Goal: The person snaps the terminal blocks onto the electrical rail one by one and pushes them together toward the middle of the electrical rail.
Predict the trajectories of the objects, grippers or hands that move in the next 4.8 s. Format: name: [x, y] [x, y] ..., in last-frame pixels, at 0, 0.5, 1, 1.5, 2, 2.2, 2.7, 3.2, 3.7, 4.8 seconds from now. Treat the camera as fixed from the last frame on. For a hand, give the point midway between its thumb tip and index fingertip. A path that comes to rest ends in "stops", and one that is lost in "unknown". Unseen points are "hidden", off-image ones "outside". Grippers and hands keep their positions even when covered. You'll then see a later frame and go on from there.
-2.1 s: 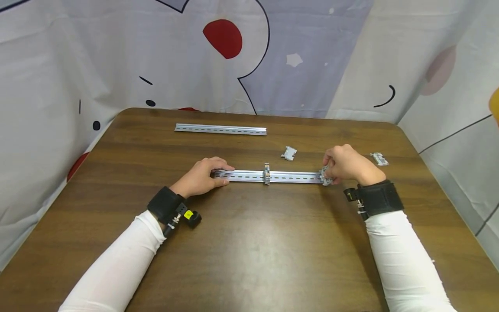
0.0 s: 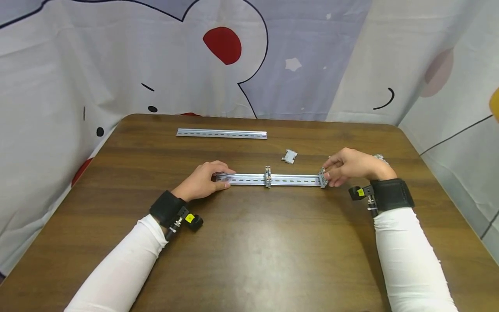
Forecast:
gray terminal block: [323, 178] [322, 178] [316, 178] [305, 177] [295, 178] [290, 178] [280, 177] [273, 178] stops
right hand: [320, 174] [319, 175] [314, 175] [302, 175] [292, 175] [288, 175] [277, 174] [271, 174] [268, 173] [317, 180]

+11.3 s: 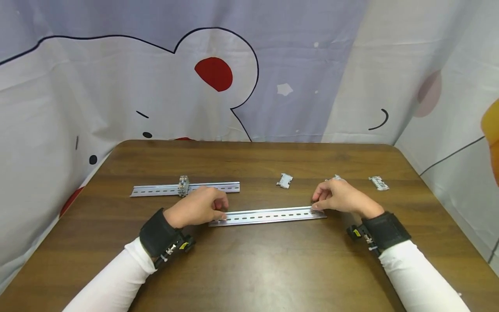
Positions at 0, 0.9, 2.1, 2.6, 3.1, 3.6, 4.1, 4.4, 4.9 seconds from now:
gray terminal block: [336, 179] [335, 185] [335, 199] [330, 202] [328, 201] stops
right hand: [311, 203] [324, 186] [329, 193] [325, 196] [322, 193] stops

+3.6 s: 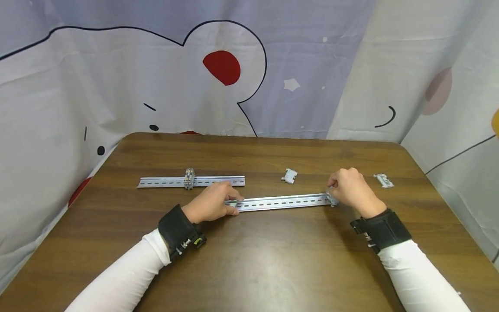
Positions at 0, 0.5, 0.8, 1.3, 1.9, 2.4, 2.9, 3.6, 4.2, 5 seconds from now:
gray terminal block: [332, 198] [332, 197] [331, 198] [330, 198] [330, 196] [327, 196] [317, 197] [299, 198] [279, 199] [274, 201]
right hand: [327, 187] [325, 187] [325, 187] [324, 189] [326, 191] [324, 192] [315, 192] [297, 194] [277, 195] [272, 196]

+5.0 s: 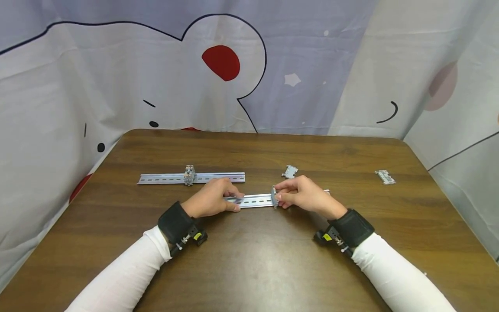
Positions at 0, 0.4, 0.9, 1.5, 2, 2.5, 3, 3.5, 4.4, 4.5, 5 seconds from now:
gray terminal block: [385, 177] [385, 177] [385, 177] [385, 177] [385, 177] [385, 178] [381, 180] [381, 182] [360, 185] [356, 186] [341, 193]
right hand: [272, 193] [272, 194] [294, 179] [342, 160] [381, 159] [382, 172] [376, 178] [375, 179] [354, 182] [351, 183] [336, 189]

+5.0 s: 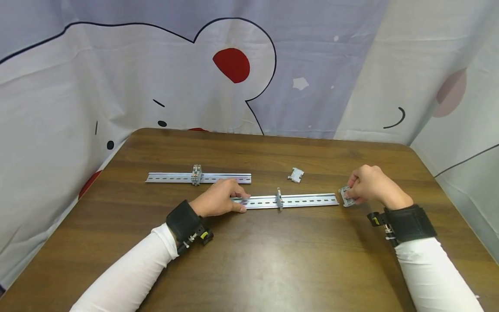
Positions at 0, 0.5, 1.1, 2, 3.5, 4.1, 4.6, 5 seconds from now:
gray terminal block: [349, 196] [340, 197] [338, 197] [338, 196] [328, 196] [319, 196] [309, 197] [300, 197]
right hand: [343, 193] [336, 193] [335, 190] [334, 191] [326, 192] [316, 193] [306, 193] [297, 193]

